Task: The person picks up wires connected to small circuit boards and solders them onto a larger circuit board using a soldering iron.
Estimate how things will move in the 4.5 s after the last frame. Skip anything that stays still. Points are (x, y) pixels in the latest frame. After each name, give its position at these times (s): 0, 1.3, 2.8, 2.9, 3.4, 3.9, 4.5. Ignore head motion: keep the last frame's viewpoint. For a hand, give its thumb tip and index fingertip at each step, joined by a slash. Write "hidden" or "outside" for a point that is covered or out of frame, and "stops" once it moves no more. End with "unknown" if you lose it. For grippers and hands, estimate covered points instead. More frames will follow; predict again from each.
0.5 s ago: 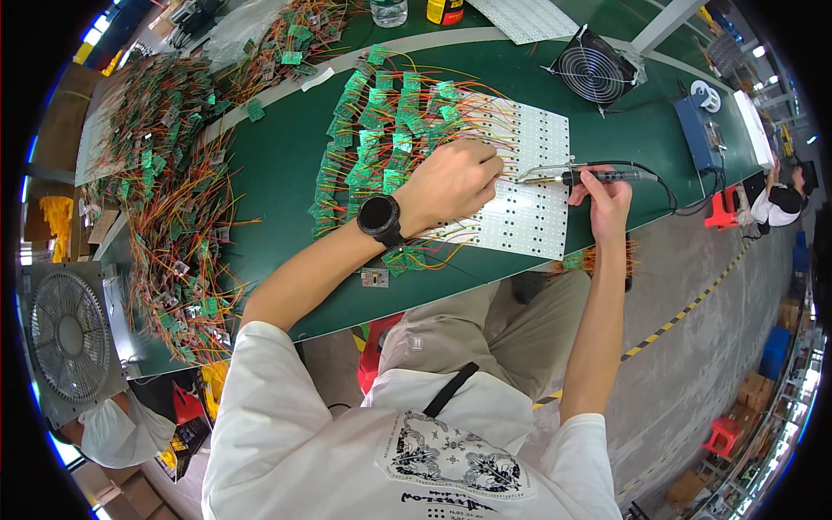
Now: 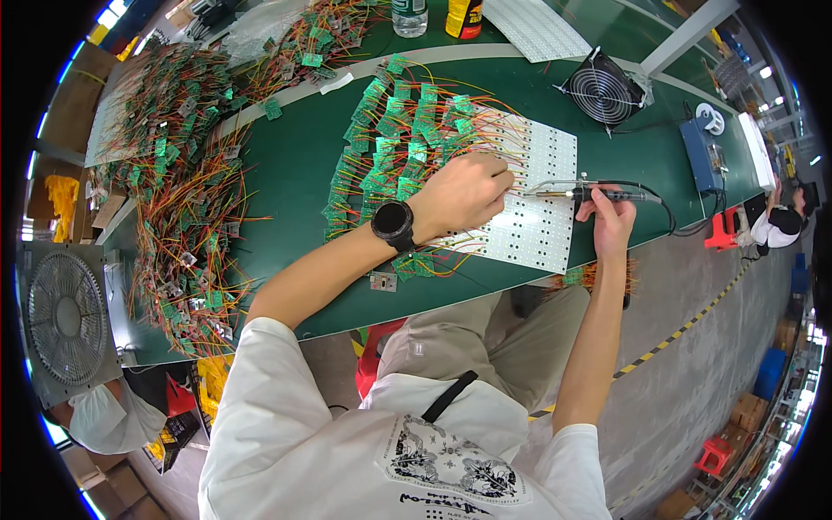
left hand: (501, 196)/(500, 187) (219, 256)/(210, 261) (292, 241)/(283, 249) (294, 241)/(287, 244) (304, 215)/(313, 214) (499, 197)/(492, 186) (503, 199)/(499, 191)

